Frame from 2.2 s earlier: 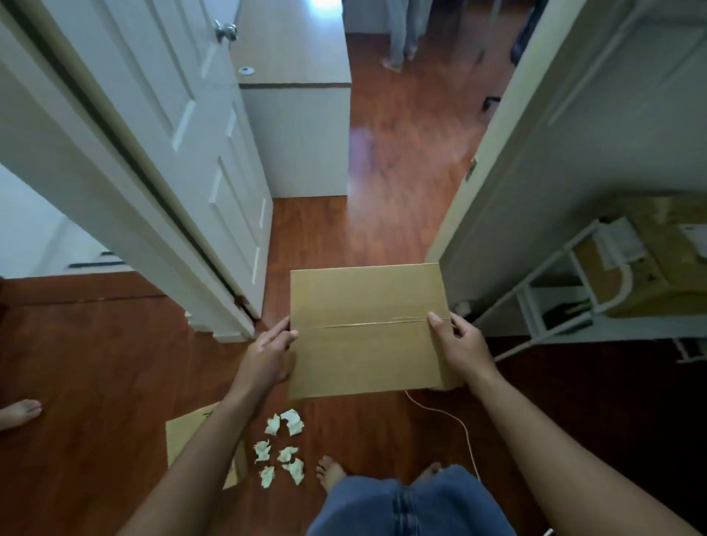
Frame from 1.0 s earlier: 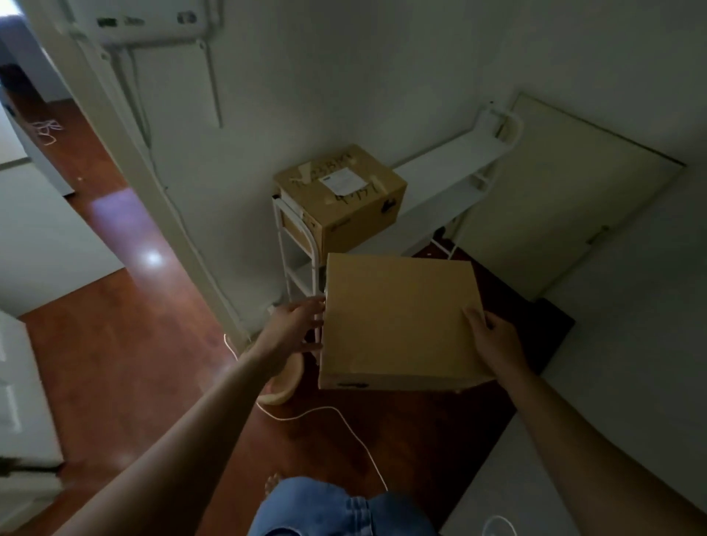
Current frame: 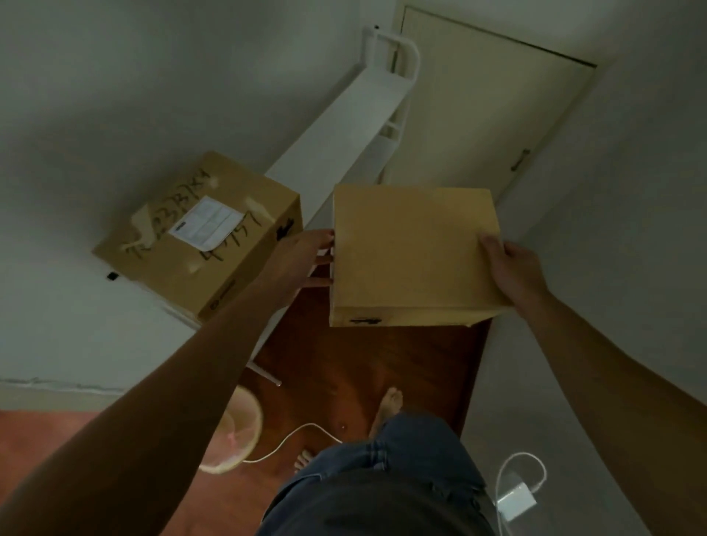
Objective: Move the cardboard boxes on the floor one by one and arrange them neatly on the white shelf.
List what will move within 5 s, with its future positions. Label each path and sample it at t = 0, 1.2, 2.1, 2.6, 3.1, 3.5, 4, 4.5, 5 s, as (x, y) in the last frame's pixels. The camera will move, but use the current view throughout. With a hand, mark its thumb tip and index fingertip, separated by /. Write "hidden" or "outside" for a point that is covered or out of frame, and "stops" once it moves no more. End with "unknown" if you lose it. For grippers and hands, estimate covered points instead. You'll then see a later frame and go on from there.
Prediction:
plain cardboard box: (414, 254) (342, 107) (317, 114) (317, 109) (318, 109) (317, 113) (318, 96) hidden hidden
left hand: (330, 235)/(340, 234) (289, 112)/(280, 130) (276, 140)/(279, 162) (291, 146)/(269, 146) (292, 153)/(262, 139) (284, 167)/(246, 163) (254, 299)/(210, 318) outside outside
right hand: (485, 231)/(480, 246) (370, 82)/(372, 104) (323, 101)/(318, 106) (319, 95)/(317, 102) (319, 96)/(317, 103) (297, 95)/(288, 82) (229, 194)/(200, 186) (185, 478)/(144, 478) outside

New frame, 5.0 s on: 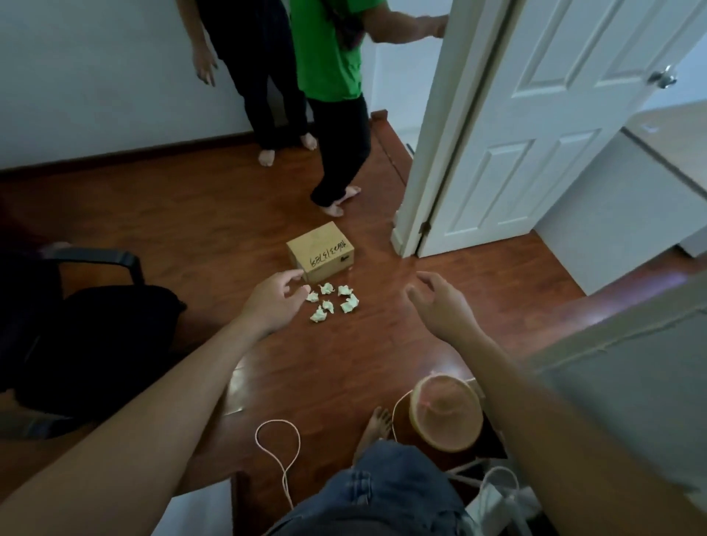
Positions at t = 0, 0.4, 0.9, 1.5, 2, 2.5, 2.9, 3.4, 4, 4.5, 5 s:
cardboard box with black handwritten numbers: (320, 251) (320, 251) (320, 251) (320, 251) (319, 250) (322, 262) (321, 252) (326, 193) (371, 193) (420, 276) (440, 419)
left hand: (309, 287)/(304, 272) (281, 221)/(278, 219) (259, 163)/(261, 166) (278, 196)/(279, 198) (296, 243)/(290, 247) (302, 250)/(300, 257) (295, 234)/(291, 239) (286, 159)/(292, 165) (330, 132)/(337, 136) (405, 195)/(411, 201) (458, 327)/(463, 329)
right hand: (408, 287)/(419, 274) (367, 213)/(375, 213) (332, 165)/(343, 170) (333, 193)/(340, 197) (335, 235)/(342, 236) (332, 242)/(346, 247) (337, 232)/(342, 237) (348, 173)/(360, 182) (385, 173)/(401, 187) (427, 274)/(434, 306) (434, 458)/(425, 498)

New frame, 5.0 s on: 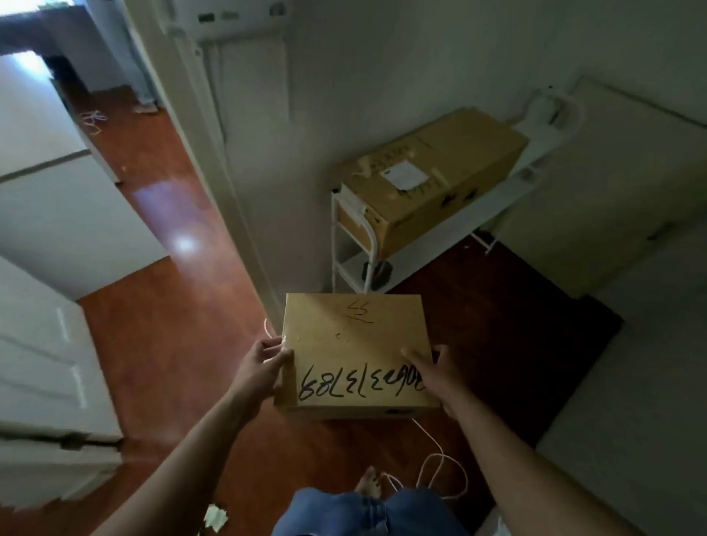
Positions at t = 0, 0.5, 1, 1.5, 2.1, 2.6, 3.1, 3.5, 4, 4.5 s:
cardboard box with black handwritten numbers: (356, 354) (476, 337) (551, 298) (605, 250) (629, 177) (608, 123) (570, 101) (556, 99) (539, 111) (536, 113)
left hand: (290, 349)/(286, 345) (415, 307)/(414, 301) (497, 256)/(497, 254) (554, 216)/(553, 215) (583, 153)/(581, 154) (567, 107)/(557, 113) (530, 101)/(523, 113) (522, 107)/(518, 124) (516, 120)/(490, 116) (517, 120)/(493, 112)
right hand: (404, 348)/(425, 350) (526, 355)/(544, 368) (605, 318)/(610, 346) (650, 270)/(654, 291) (669, 185)/(673, 203) (641, 124)/(643, 140) (583, 95)/(580, 107) (552, 102)/(550, 111) (545, 101)/(539, 105) (542, 107)/(537, 107)

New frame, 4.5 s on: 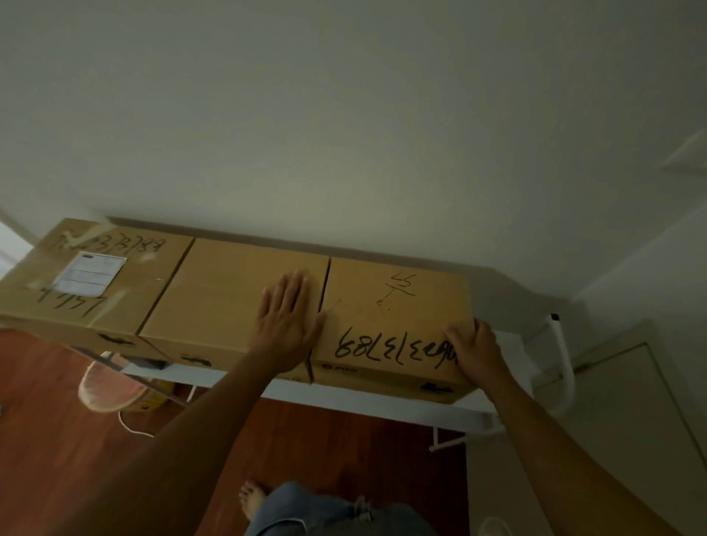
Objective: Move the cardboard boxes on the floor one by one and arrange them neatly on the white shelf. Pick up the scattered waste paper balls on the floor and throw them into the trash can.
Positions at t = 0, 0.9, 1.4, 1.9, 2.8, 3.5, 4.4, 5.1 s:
cardboard box with black handwritten numbers: (394, 326) (335, 318) hidden hidden hidden hidden hidden hidden
crumpled paper ball: hidden outside outside outside outside outside outside (34, 361)
crumpled paper ball: hidden outside outside outside outside outside outside (58, 350)
left hand: (322, 314)/(304, 277) (15, 363)/(13, 330) outside outside outside outside outside (28, 368)/(32, 359)
right hand: (445, 325)/(469, 320) (131, 292)/(160, 257) outside outside outside outside outside (53, 358)/(56, 349)

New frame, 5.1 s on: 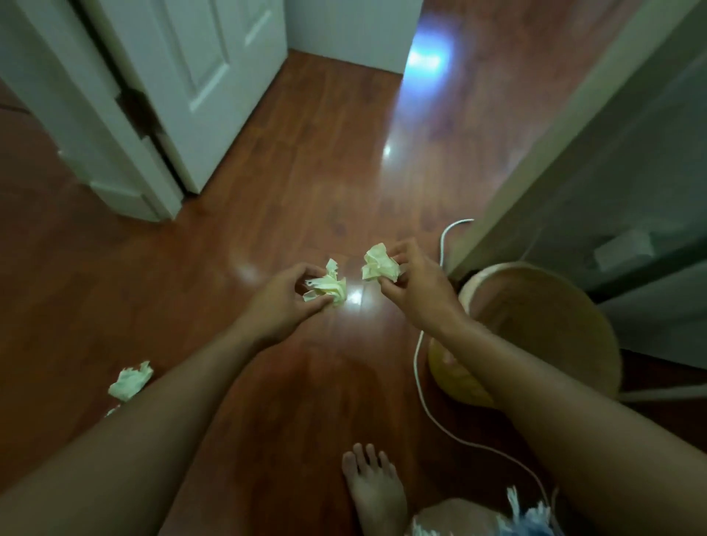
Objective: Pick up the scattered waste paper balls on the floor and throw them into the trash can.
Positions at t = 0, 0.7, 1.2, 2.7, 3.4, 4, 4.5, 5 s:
crumpled paper ball: (326, 285) (515, 323) hidden hidden hidden hidden hidden hidden
crumpled paper ball: (380, 264) (553, 318) hidden hidden hidden hidden hidden hidden
crumpled paper ball: hidden hidden hidden (79, 494) (143, 341) (430, 272) (510, 319) hidden
crumpled paper ball: (130, 381) (130, 381) (130, 381) (149, 382) (237, 284) (501, 244) (553, 324) hidden
left hand: (331, 301)/(326, 279) (520, 322)/(507, 289) (384, 294)/(375, 269) (92, 503)/(76, 479) (157, 357)/(144, 326) (434, 292)/(438, 254) (519, 333)/(527, 288) (383, 284)/(377, 247)
right hand: (382, 282)/(391, 261) (552, 327)/(571, 310) (454, 281)/(466, 256) (158, 377)/(142, 372) (248, 296)/(244, 276) (508, 266)/(520, 245) (565, 327)/(586, 308) (435, 268)/(448, 240)

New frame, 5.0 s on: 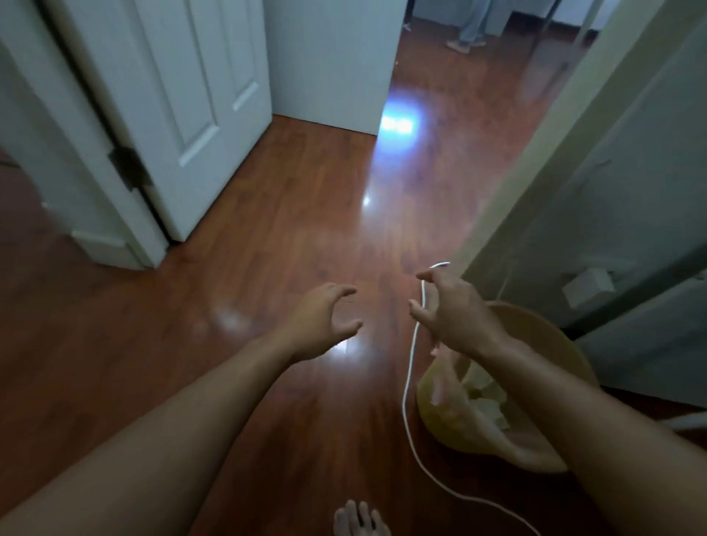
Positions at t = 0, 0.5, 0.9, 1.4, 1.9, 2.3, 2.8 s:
crumpled paper ball: (82, 535) (82, 535) (82, 535) outside (159, 405) (363, 317) (520, 313)
crumpled paper ball: (67, 513) (67, 513) (67, 513) (91, 498) (209, 369) (417, 316) (530, 354)
left hand: (361, 324)/(354, 289) (90, 439)/(50, 428) (81, 523)/outside (85, 533)/outside (167, 427)/(151, 415) (365, 340)/(353, 318) (546, 335)/(496, 299)
right hand: (410, 306)/(420, 280) (180, 370)/(187, 336) (46, 500)/(34, 469) (90, 501)/(73, 493) (211, 382)/(202, 358) (424, 316)/(422, 302) (556, 347)/(555, 341)

